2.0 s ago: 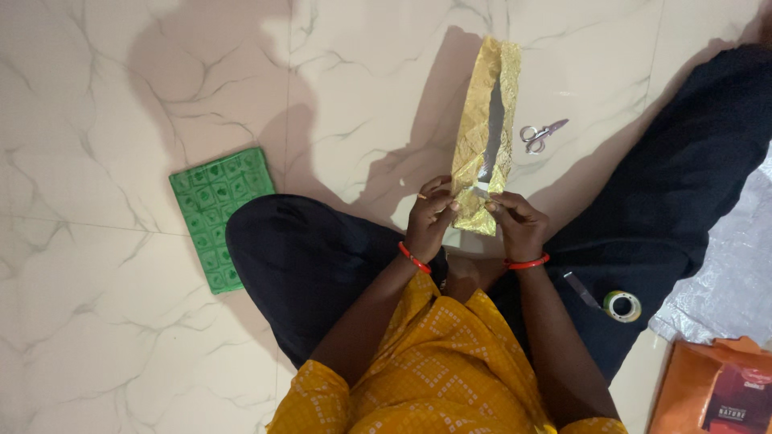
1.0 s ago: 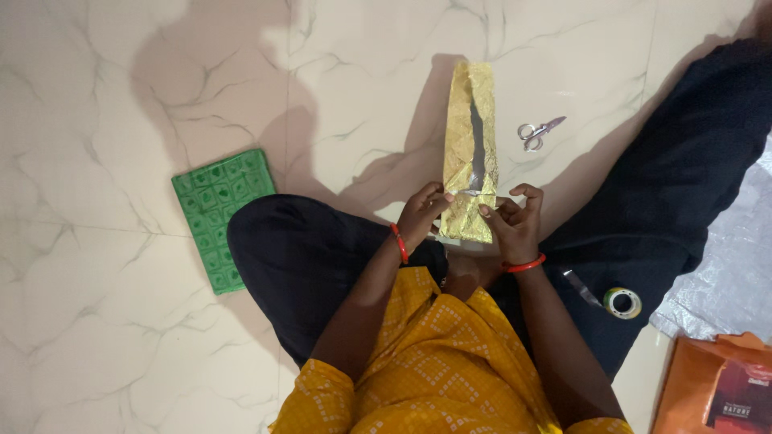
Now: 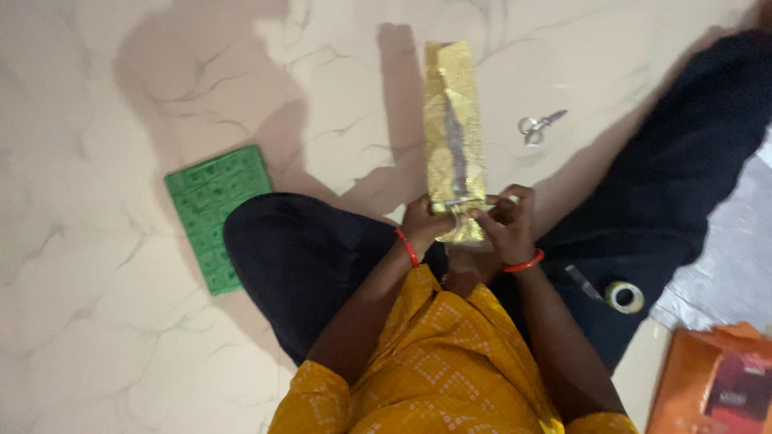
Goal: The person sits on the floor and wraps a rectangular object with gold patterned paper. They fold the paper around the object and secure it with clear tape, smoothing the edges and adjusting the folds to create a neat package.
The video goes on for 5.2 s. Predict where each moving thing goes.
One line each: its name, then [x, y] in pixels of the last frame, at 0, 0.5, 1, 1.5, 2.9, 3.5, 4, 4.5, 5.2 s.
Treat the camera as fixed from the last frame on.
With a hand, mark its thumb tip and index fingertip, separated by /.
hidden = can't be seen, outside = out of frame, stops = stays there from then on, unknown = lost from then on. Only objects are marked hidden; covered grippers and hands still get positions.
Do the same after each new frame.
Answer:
gold paper-wrapped package: [455, 142] [459, 143] [459, 145] [475, 168] [472, 153] [468, 155] [490, 162] [490, 172] [492, 179]
roll of clear tape: [624, 297] [624, 297] [624, 297] [624, 297] [624, 297] [624, 297] [609, 284] [589, 266] [507, 241]
left hand: [461, 215]/[444, 210] [466, 214]/[451, 191] [472, 214]/[464, 207] [479, 227]/[462, 225] [465, 218]/[465, 217] [459, 206]/[458, 213] [475, 217]/[471, 223] [477, 223]/[472, 227] [473, 230]/[469, 236]
right hand: [472, 212]/[502, 192] [665, 277]/[685, 270] [690, 293]/[689, 288] [492, 235]/[497, 229] [479, 252]/[462, 223] [537, 271]/[525, 253] [606, 287]/[632, 271] [587, 268]/[595, 253] [485, 249]/[502, 237]

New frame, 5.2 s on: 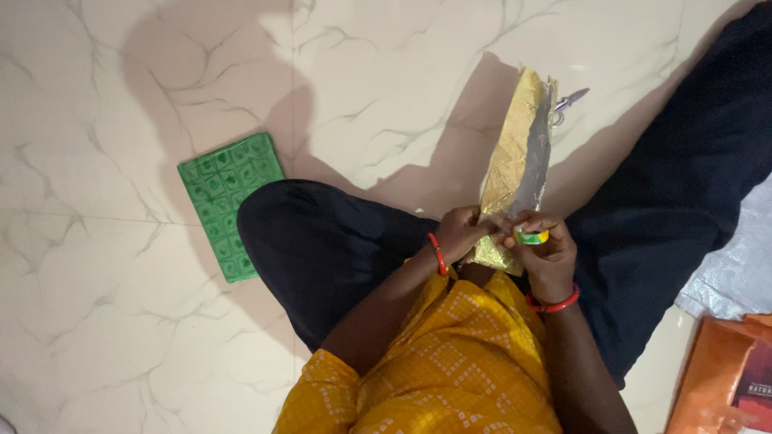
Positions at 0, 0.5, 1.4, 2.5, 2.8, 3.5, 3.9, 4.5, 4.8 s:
gold paper-wrapped package: [516, 169] [513, 171] [503, 156] [496, 141] [497, 142] [498, 137] [498, 137] [495, 137] [501, 150]
roll of clear tape: [532, 235] [554, 233] [558, 243] [542, 260] [522, 255] [525, 262] [520, 253] [486, 274] [541, 237]
left hand: [495, 222]/[490, 228] [500, 219]/[487, 231] [492, 209]/[488, 215] [490, 200]/[488, 202] [491, 202]/[489, 203] [491, 202]/[485, 205] [492, 202]/[487, 203] [492, 198]/[485, 203] [495, 209]/[477, 216]
right hand: [508, 243]/[526, 230] [541, 244]/[556, 224] [536, 246]/[566, 235] [516, 256]/[548, 251] [500, 253]/[524, 245] [501, 259]/[516, 259] [498, 251]/[519, 245] [475, 270]/[480, 266] [520, 242]/[540, 234]

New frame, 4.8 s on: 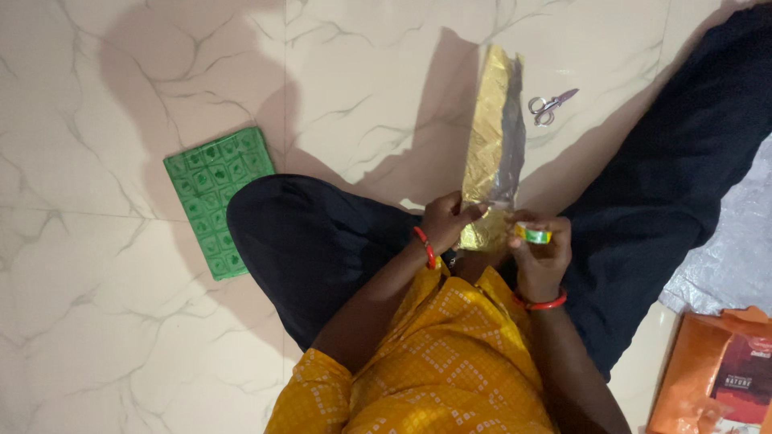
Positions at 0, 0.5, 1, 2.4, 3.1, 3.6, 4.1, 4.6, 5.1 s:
gold paper-wrapped package: [495, 147] [508, 159] [496, 163] [480, 131] [477, 125] [504, 128] [510, 136] [503, 144] [519, 166]
roll of clear tape: [533, 234] [510, 227] [508, 230] [498, 224] [506, 221] [518, 226] hidden hidden hidden
left hand: [487, 206]/[470, 212] [486, 218]/[469, 227] [482, 199]/[486, 215] [478, 195]/[485, 198] [484, 211]/[487, 202] [476, 211]/[475, 210] [476, 212]/[477, 207] [470, 209]/[474, 207] [464, 216]/[477, 219]
right hand: [512, 238]/[532, 231] [490, 221]/[507, 210] [488, 222]/[502, 213] [480, 217]/[493, 208] [485, 214]/[511, 194] [509, 227]/[519, 213] [536, 239]/[533, 227] [531, 242]/[539, 232] [522, 235]/[524, 231]

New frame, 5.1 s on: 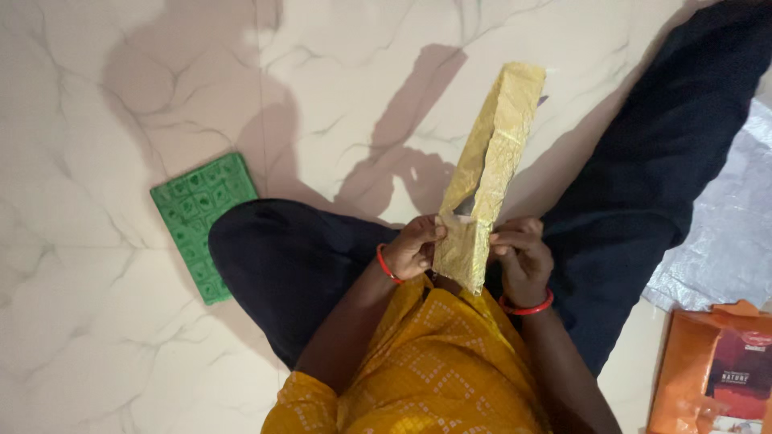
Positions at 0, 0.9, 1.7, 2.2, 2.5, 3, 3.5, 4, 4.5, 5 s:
gold paper-wrapped package: [489, 176] [498, 148] [504, 140] [522, 157] [516, 155] [487, 134] [484, 122] [493, 125] [509, 142] [531, 178]
roll of clear tape: hidden [506, 220] [478, 217] [471, 210] [475, 220] [483, 235] [491, 250] [481, 254] [481, 254] [487, 248]
left hand: [442, 228]/[455, 230] [457, 215]/[469, 206] [462, 228]/[459, 192] [448, 207]/[446, 193] [443, 203]/[443, 191] [418, 188]/[420, 179] [410, 185]/[418, 179] [420, 191]/[429, 191] [448, 208]/[451, 200] [465, 216]/[466, 201]
right hand: [495, 244]/[497, 240] [492, 227]/[495, 215] [479, 223]/[481, 208] [478, 226]/[484, 205] [482, 241]/[474, 217] [481, 252]/[472, 230] [478, 246]/[485, 238] [480, 232]/[473, 220] [480, 231]/[471, 223] [482, 232]/[481, 212]

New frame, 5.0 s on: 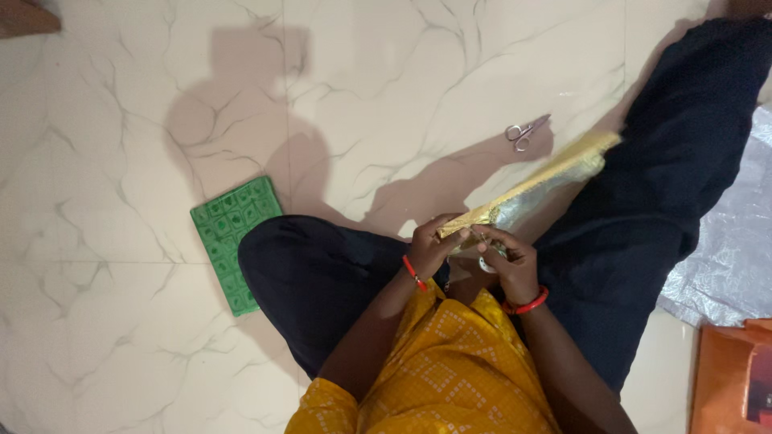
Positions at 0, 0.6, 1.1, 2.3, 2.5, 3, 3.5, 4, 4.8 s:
gold paper-wrapped package: [526, 193] [500, 191] [487, 188] [491, 174] [467, 176] [468, 159] [413, 102] [389, 82] [404, 60]
roll of clear tape: [487, 262] [473, 255] [461, 249] [416, 193] [418, 189] [443, 181] [418, 180] stops
small metal scissors: [525, 133] [525, 133] [525, 133] [525, 133] [525, 133] [525, 133] [522, 162] [520, 179] [445, 233]
left hand: [465, 232]/[467, 217] [444, 219]/[446, 216] [438, 215]/[438, 209] [426, 199]/[428, 195] [433, 197]/[423, 191] [424, 191]/[416, 183] [396, 190]/[387, 170] [397, 190]/[386, 165] [400, 184]/[384, 158]
right hand: [482, 246]/[480, 227] [464, 251]/[460, 227] [455, 252]/[459, 237] [479, 229]/[485, 212] [499, 218]/[506, 206] [525, 179]/[538, 159] [526, 173]/[533, 177] [516, 193]/[531, 186] [455, 246]/[455, 225]

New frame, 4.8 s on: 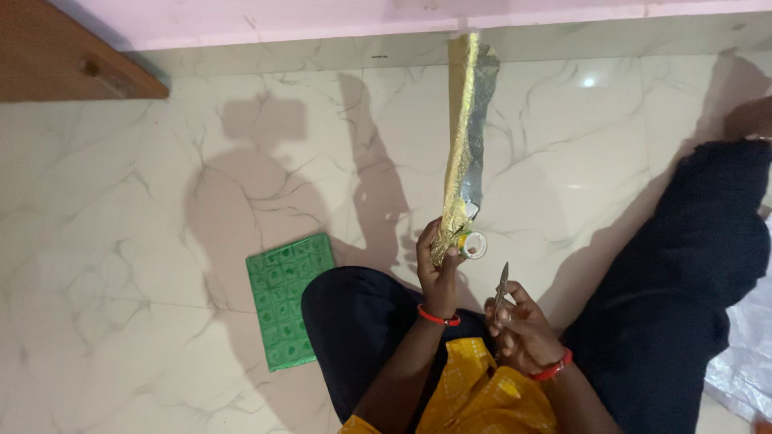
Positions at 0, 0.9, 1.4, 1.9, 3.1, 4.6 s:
gold paper-wrapped package: [466, 147] [562, 208] [569, 221] [519, 196] [474, 187] [487, 220]
roll of clear tape: [472, 245] [484, 280] [492, 284] [484, 269] [518, 277] [680, 431]
small metal scissors: [502, 293] [510, 282] [522, 285] [550, 281] [549, 264] [549, 264]
left hand: [453, 248]/[439, 225] [471, 277]/[483, 250] [483, 278]/[495, 253] [474, 258]/[470, 234] [462, 239]/[459, 237] [461, 249]/[474, 250]
right hand: [500, 313]/[498, 293] [503, 303]/[515, 277] [521, 302]/[524, 281] [538, 289]/[554, 276] [512, 291]/[516, 281] [684, 426]/[681, 413]

